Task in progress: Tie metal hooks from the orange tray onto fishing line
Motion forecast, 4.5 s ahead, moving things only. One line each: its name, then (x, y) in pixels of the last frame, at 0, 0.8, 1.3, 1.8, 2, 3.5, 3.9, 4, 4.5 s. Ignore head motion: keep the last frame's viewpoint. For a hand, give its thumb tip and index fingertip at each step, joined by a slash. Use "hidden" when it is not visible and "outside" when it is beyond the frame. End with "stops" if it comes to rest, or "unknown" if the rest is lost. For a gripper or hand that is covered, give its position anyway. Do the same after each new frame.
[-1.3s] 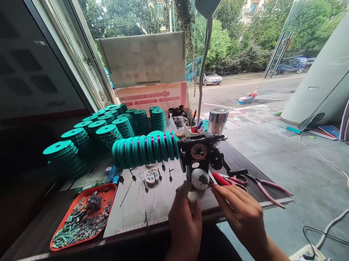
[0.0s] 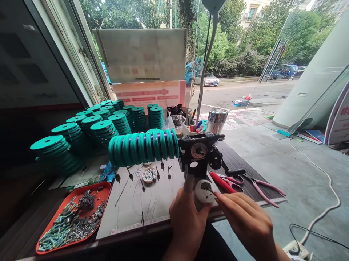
white round wax block: (204, 192) (205, 191) (205, 191) (206, 191) (206, 191) (207, 191) (211, 198) stops
bunch of metal hooks on fishing line: (207, 187) (206, 186) (207, 192) (208, 189) (207, 187) (209, 187) (178, 234) outside outside
left hand: (204, 201)/(194, 178) (204, 201)/(194, 176) (204, 202)/(192, 176) (205, 201)/(192, 177) (205, 202)/(192, 177) (206, 202)/(196, 180) (207, 231)/(198, 195) outside/(205, 254) outside
right hand: (225, 202)/(216, 198) (215, 185)/(211, 190) (221, 190)/(214, 196) (224, 191)/(214, 195) (223, 191)/(213, 195) (224, 190)/(211, 199) unknown

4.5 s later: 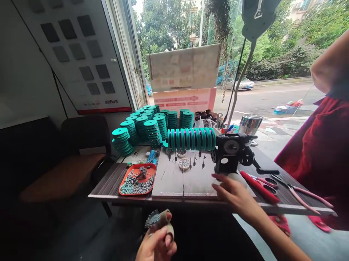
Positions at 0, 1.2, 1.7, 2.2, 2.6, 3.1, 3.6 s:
bunch of metal hooks on fishing line: (155, 220) outside outside outside outside (147, 245) (150, 246)
left hand: (167, 226)/(169, 220) outside outside outside outside outside/(162, 250) outside/(163, 254)
right hand: (214, 184)/(211, 179) outside (138, 232)/(140, 234) outside outside (153, 253)/(154, 258) (152, 252)/(151, 260)

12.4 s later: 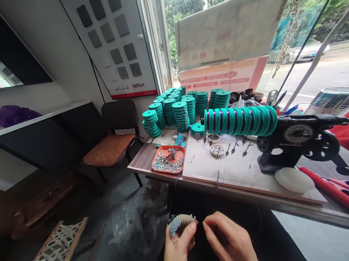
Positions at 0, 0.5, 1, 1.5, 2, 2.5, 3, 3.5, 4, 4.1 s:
bunch of metal hooks on fishing line: (174, 225) (176, 228) (174, 221) (173, 214) (183, 210) (189, 211) (186, 207) stops
right hand: (206, 226)/(205, 233) (205, 226)/(204, 233) (200, 223)/(198, 230) (199, 231)/(198, 227) (202, 223)/(201, 232) (193, 217)/(193, 225) (202, 217)/(201, 223) (208, 226)/(206, 231) stops

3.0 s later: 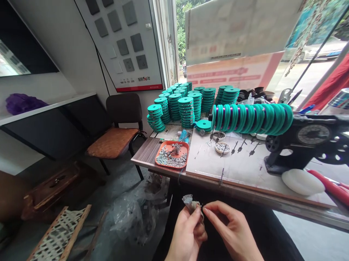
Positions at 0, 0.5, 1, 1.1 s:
right hand: (205, 210)/(203, 216) (210, 220)/(208, 225) stops

